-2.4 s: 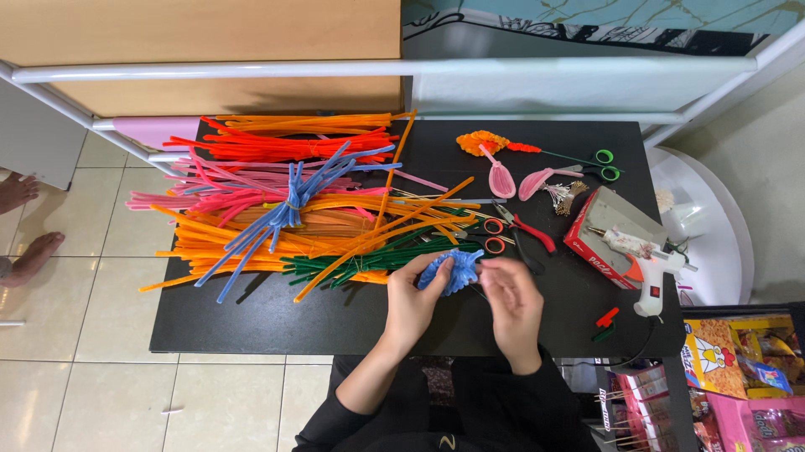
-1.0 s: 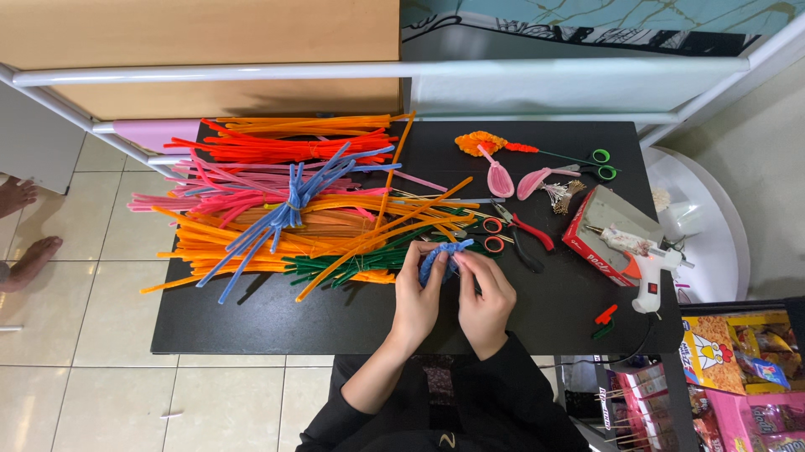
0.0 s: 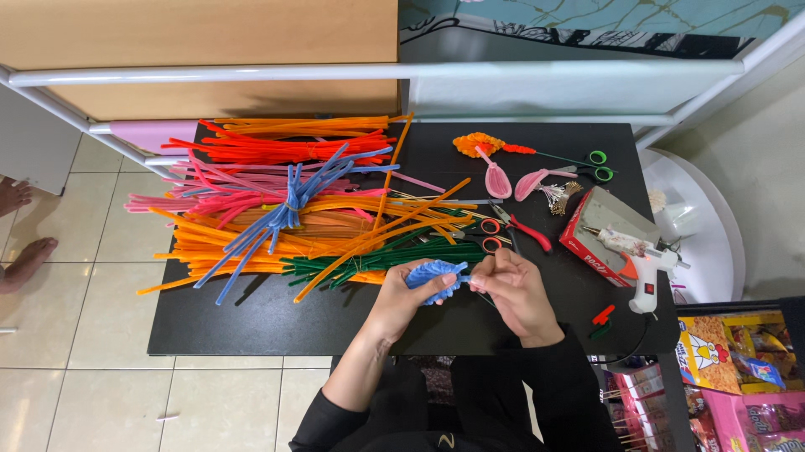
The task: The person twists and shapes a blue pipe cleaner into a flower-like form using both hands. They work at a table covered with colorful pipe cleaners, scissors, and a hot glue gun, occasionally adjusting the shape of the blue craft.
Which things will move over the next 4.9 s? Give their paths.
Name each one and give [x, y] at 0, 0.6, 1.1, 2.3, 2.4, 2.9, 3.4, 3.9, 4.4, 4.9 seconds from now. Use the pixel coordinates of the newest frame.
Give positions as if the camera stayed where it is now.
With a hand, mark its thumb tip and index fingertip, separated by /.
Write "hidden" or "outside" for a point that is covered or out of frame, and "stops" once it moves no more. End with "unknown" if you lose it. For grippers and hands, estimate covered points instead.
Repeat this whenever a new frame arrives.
left hand: [456, 277]/[453, 275] [457, 282]/[452, 272] [454, 273]/[454, 262] [451, 272]/[454, 260] [451, 270]/[455, 259] [445, 266]/[446, 256] [443, 266]/[444, 255] [437, 264]/[437, 255] [436, 263]/[431, 250] [437, 269]/[440, 256]
right hand: [474, 283]/[510, 280] [483, 275]/[526, 286] [499, 254]/[515, 272] [464, 273]/[490, 263] [463, 273]/[489, 264] [460, 264]/[480, 258] [458, 271]/[477, 262] [456, 266]/[451, 267] stops

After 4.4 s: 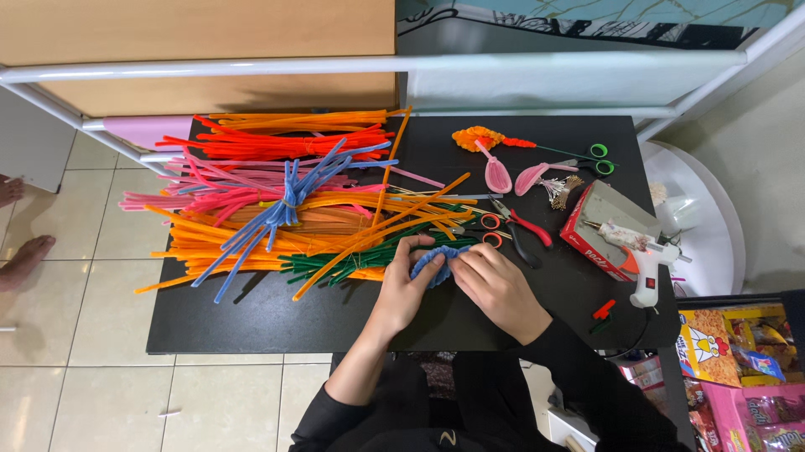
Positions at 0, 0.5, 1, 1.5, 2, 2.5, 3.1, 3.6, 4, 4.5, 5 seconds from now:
blue pipe cleaner flower petal: [435, 264] [430, 265] [435, 263] [433, 263] [433, 266] [423, 265] [421, 227] [435, 227] [431, 235] [443, 252] [444, 241]
left hand: [436, 259]/[431, 245] [438, 265]/[441, 252] [442, 263]/[443, 251] [434, 262]/[437, 251] [434, 264]/[438, 255] [425, 262]/[430, 249] [435, 227]/[443, 238] [449, 265]/[455, 240] [432, 237]/[432, 228] [437, 259]/[436, 260] [426, 236]/[430, 223]
right hand: [453, 266]/[451, 267] [452, 267]/[454, 263] [461, 265]/[452, 261] [467, 252]/[466, 254] [458, 267]/[453, 248] [459, 263]/[452, 273] [438, 260]/[433, 263] [445, 260]/[442, 262] [443, 268]/[439, 266] [466, 260]/[469, 253] [457, 259]/[463, 249]

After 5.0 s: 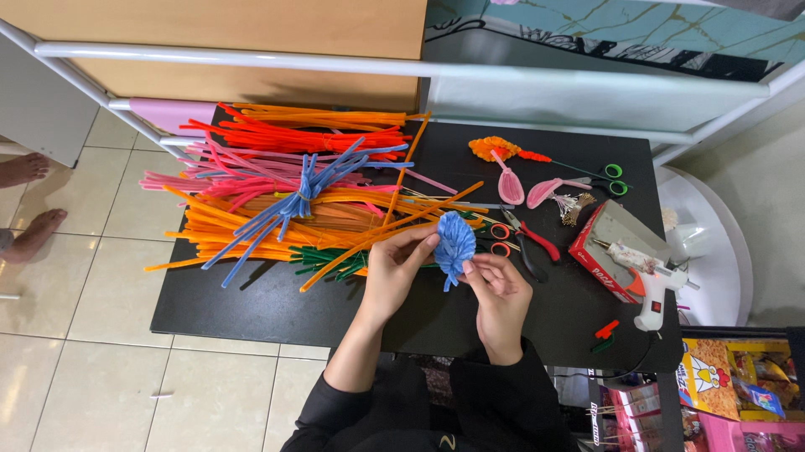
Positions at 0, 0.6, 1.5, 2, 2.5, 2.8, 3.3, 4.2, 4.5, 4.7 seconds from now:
blue pipe cleaner flower petal: [454, 246] [461, 257] [471, 263] [467, 268] [465, 277] [465, 280] [464, 273] [462, 272] [462, 264] [460, 263]
left hand: [438, 239]/[442, 227] [454, 253]/[450, 237] [444, 256]/[452, 240] [450, 279]/[454, 261] [450, 277]/[452, 264] [450, 280]/[452, 269] [455, 280]/[452, 260] [452, 279]/[451, 260] [449, 275]/[438, 254] [443, 269]/[434, 252]
right hand: [466, 265]/[472, 256] [449, 264]/[457, 256] [467, 254]/[469, 257] [462, 260]/[464, 265] [460, 276]/[466, 276] [459, 281]/[466, 277] [462, 270]/[459, 272] [456, 273]/[455, 270] [452, 268]/[456, 264] [453, 264]/[454, 260]

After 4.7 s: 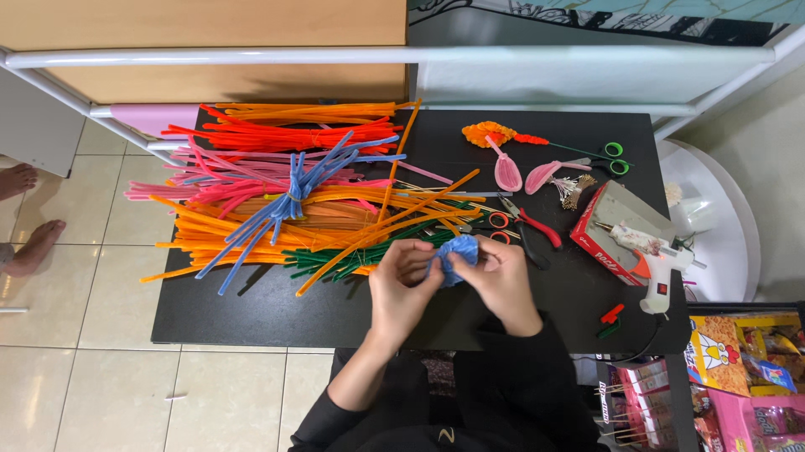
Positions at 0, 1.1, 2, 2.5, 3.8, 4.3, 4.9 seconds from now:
left hand: [440, 265]/[430, 249] [447, 261]/[446, 250] [448, 255]/[443, 242] [444, 250]/[447, 230] [451, 250]/[447, 235] [451, 262]/[445, 234] [445, 256]/[438, 236]
right hand: [450, 260]/[451, 256] [458, 258]/[456, 256] [456, 248]/[462, 250] [457, 247]/[459, 242] [457, 242]/[460, 239] [464, 245]/[465, 242] [462, 249]/[465, 251]

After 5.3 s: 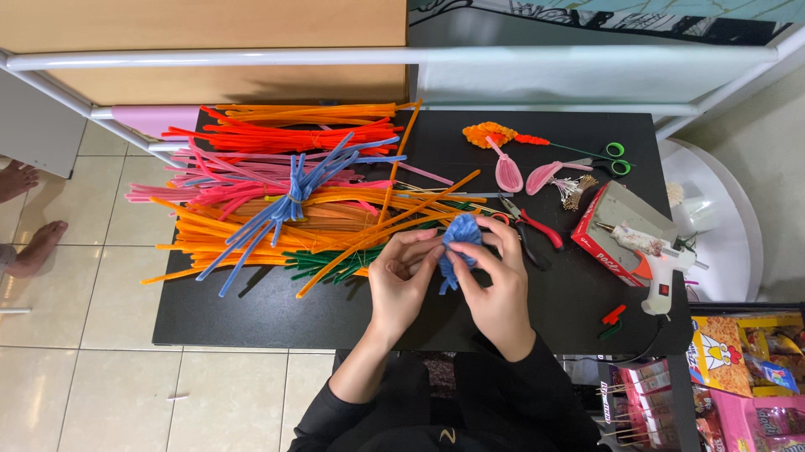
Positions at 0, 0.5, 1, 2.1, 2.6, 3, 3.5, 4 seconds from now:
left hand: [443, 251]/[436, 229] [442, 254]/[436, 236] [441, 251]/[437, 239] [453, 251]/[448, 239] stops
right hand: [456, 256]/[454, 247] [449, 257]/[453, 251] [454, 258]/[473, 248] [461, 252]/[473, 240] [463, 252]/[471, 245] stops

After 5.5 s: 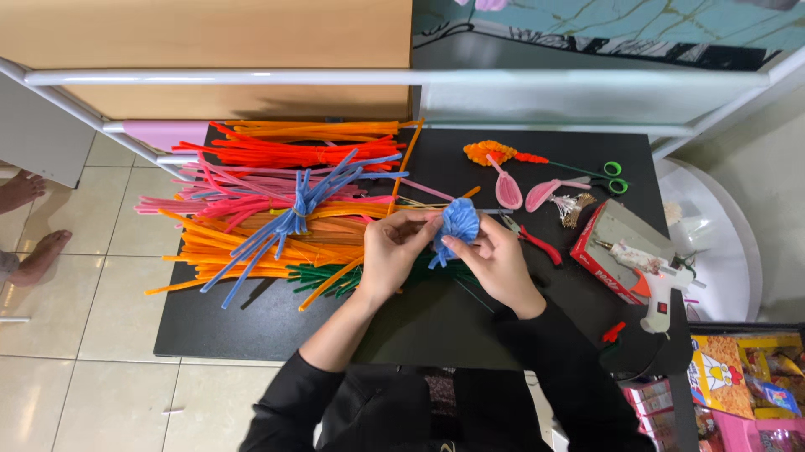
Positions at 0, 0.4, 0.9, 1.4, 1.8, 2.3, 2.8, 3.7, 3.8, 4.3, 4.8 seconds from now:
blue pipe cleaner flower petal: [457, 229] [454, 212] [450, 208] [451, 218] [454, 219] [450, 205] [441, 211] [455, 218] [454, 221] [450, 223] [445, 221]
left hand: [444, 223]/[442, 214] [435, 213]/[435, 204] [434, 209]/[436, 203] [439, 215]/[442, 208] [441, 216]/[443, 209] [432, 205]/[440, 196] [440, 217]/[436, 204] [436, 218]/[439, 209] [440, 221]/[441, 213] [431, 206]/[436, 203] [441, 214]/[438, 202]
right hand: [444, 240]/[446, 227] [455, 212]/[469, 187] [447, 212]/[444, 204] [445, 216]/[448, 210] [446, 219]/[449, 211] [455, 211]/[450, 196] [449, 217]/[440, 205] [449, 217]/[455, 199] [449, 222]/[453, 208] [443, 221]/[448, 216] [442, 217]/[448, 212]

